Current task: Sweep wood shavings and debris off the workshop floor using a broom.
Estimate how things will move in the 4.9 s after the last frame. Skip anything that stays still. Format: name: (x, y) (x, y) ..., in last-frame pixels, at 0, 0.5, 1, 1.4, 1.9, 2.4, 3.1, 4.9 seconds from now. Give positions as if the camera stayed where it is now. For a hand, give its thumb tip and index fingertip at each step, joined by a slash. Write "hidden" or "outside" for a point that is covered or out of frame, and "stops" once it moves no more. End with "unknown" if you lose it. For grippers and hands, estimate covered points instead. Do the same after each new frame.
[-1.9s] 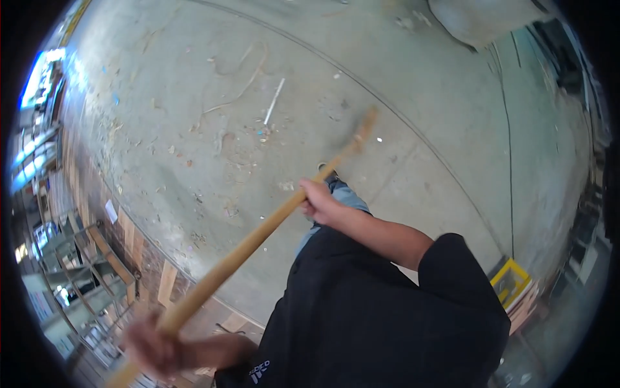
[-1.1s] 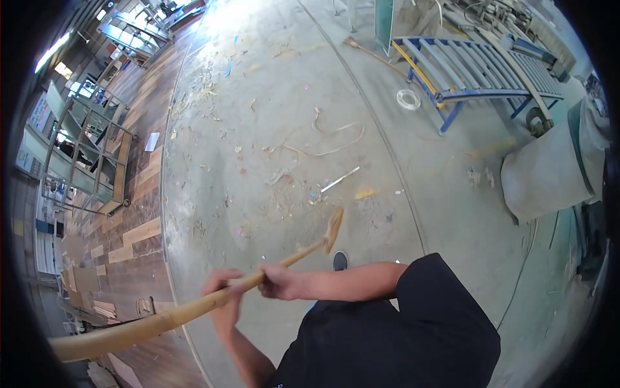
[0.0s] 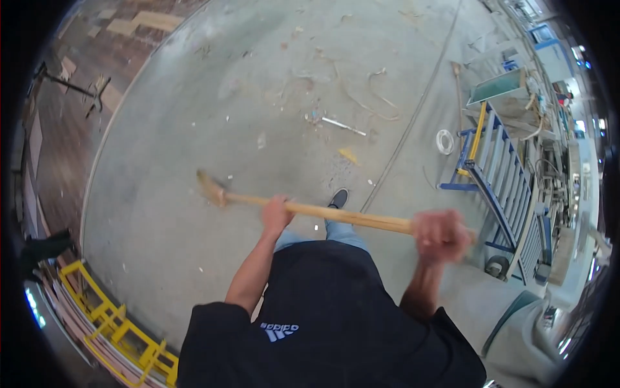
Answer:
long bamboo-handled straw broom: (298, 209) (461, 168) (388, 160) (332, 146) (424, 97) (264, 103) (352, 95) (143, 97)
left hand: (295, 204)/(287, 205) (451, 172)/(447, 171) (353, 174)/(346, 174) (307, 164)/(301, 162) (417, 119)/(410, 119) (257, 142)/(254, 140) (363, 119)/(360, 117) (163, 130)/(161, 125)
right hand: (466, 223)/(450, 237) (575, 248)/(567, 258) (544, 176)/(536, 185) (463, 148)/(459, 163) (557, 160)/(547, 181) (433, 72)/(423, 68) (524, 116)/(515, 151) (172, 42)/(174, 50)

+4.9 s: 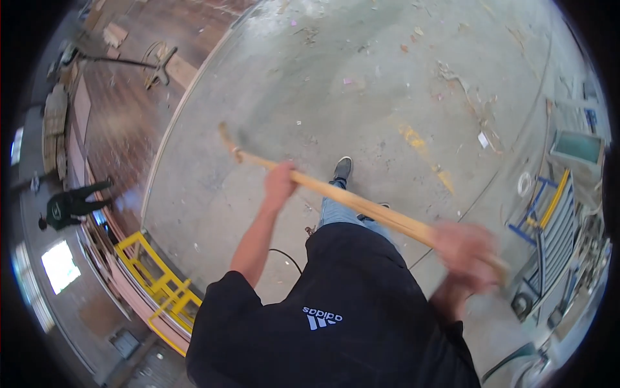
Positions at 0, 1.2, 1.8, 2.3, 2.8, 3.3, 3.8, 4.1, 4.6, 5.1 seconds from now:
long bamboo-handled straw broom: (305, 180) (385, 177) (529, 195) (414, 133) (401, 85) (507, 117) (328, 50) (352, 68) (478, 81) (392, 75)
left hand: (301, 180)/(297, 173) (359, 180)/(356, 178) (511, 196)/(511, 190) (367, 143)/(365, 138) (387, 108)/(386, 104) (496, 140)/(494, 134) (315, 81)/(310, 78) (337, 94)/(337, 87) (471, 111)/(471, 105) (367, 112)/(366, 109)
right hand: (469, 283)/(460, 277) (542, 254)/(528, 264) unknown

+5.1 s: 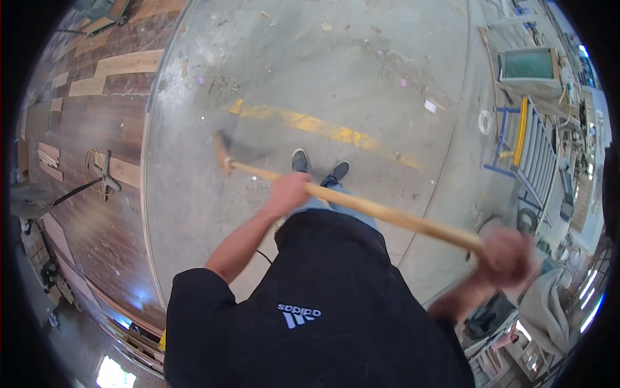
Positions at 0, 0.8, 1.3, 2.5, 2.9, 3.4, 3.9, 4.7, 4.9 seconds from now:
long bamboo-handled straw broom: (318, 191) (452, 208) (202, 158) (264, 92) (188, 94) (286, 38) (179, 59) (266, 32) (315, 28)
left hand: (309, 195)/(307, 191) (428, 189)/(426, 184) (211, 163)/(207, 162) (282, 116)/(278, 110) (203, 109)/(201, 104) (321, 68)/(323, 64) (204, 83)/(205, 77) (299, 50)/(293, 49) (333, 68)/(328, 65)
right hand: (527, 260)/(516, 266) (526, 354)/(520, 344) (331, 166)/(320, 174) unknown

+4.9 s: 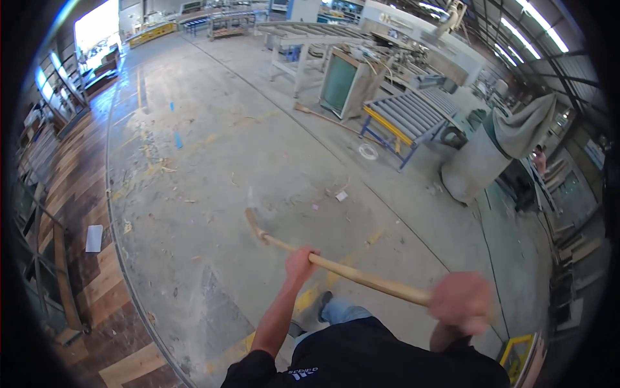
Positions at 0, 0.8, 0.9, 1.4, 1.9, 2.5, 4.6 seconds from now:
long bamboo-handled straw broom: (323, 262) (260, 271) (282, 244) (295, 205) (182, 314) (203, 238) (148, 332)
left hand: (316, 258)/(310, 259) (250, 288)/(245, 290) (267, 263)/(264, 263) (301, 223)/(294, 227) (195, 338)/(192, 337) (231, 244)/(227, 240) (170, 339)/(167, 340)
right hand: (469, 323)/(459, 322) (326, 224)/(330, 231) (365, 202)/(369, 209) (468, 180)/(467, 197) (197, 241)/(202, 253) (201, 275)/(226, 278) (157, 308)/(168, 312)

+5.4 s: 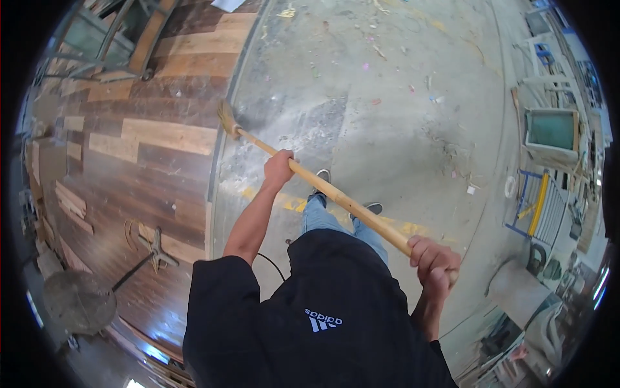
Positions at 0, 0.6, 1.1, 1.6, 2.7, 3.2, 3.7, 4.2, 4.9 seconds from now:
long bamboo-handled straw broom: (300, 171) (429, 227) (417, 227) (468, 254) (441, 53) outside outside outside hidden
left hand: (299, 164)/(297, 159) (410, 212)/(411, 206) (394, 217)/(392, 215) (448, 232)/(444, 226) (391, 84)/(387, 82) outside outside outside outside
right hand: (456, 268)/(441, 269) outside (517, 348)/(502, 356) outside unknown

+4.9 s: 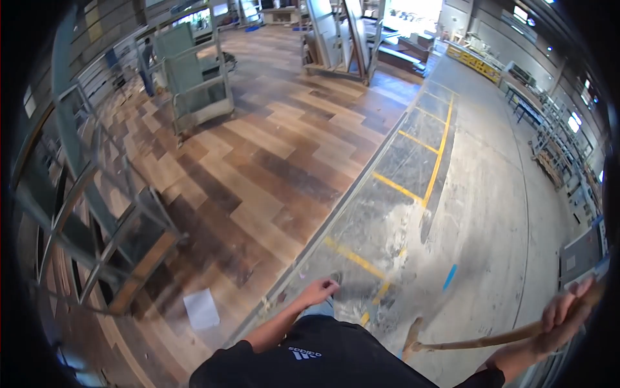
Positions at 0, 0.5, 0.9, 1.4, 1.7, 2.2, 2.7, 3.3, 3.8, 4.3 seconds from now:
long bamboo-handled straw broom: (484, 341) (474, 145) (450, 87) (454, 103) (459, 102) (476, 122) (493, 160) (497, 231) (494, 247) (454, 199)
left hand: (335, 287)/(335, 288) (420, 188)/(421, 176) (445, 130)/(444, 120) (444, 128)/(446, 127) (445, 125)/(448, 125) (460, 144)/(462, 145) (473, 180)/(473, 181) (462, 259)/(464, 263) (458, 280)/(458, 281) (428, 212)/(429, 208)

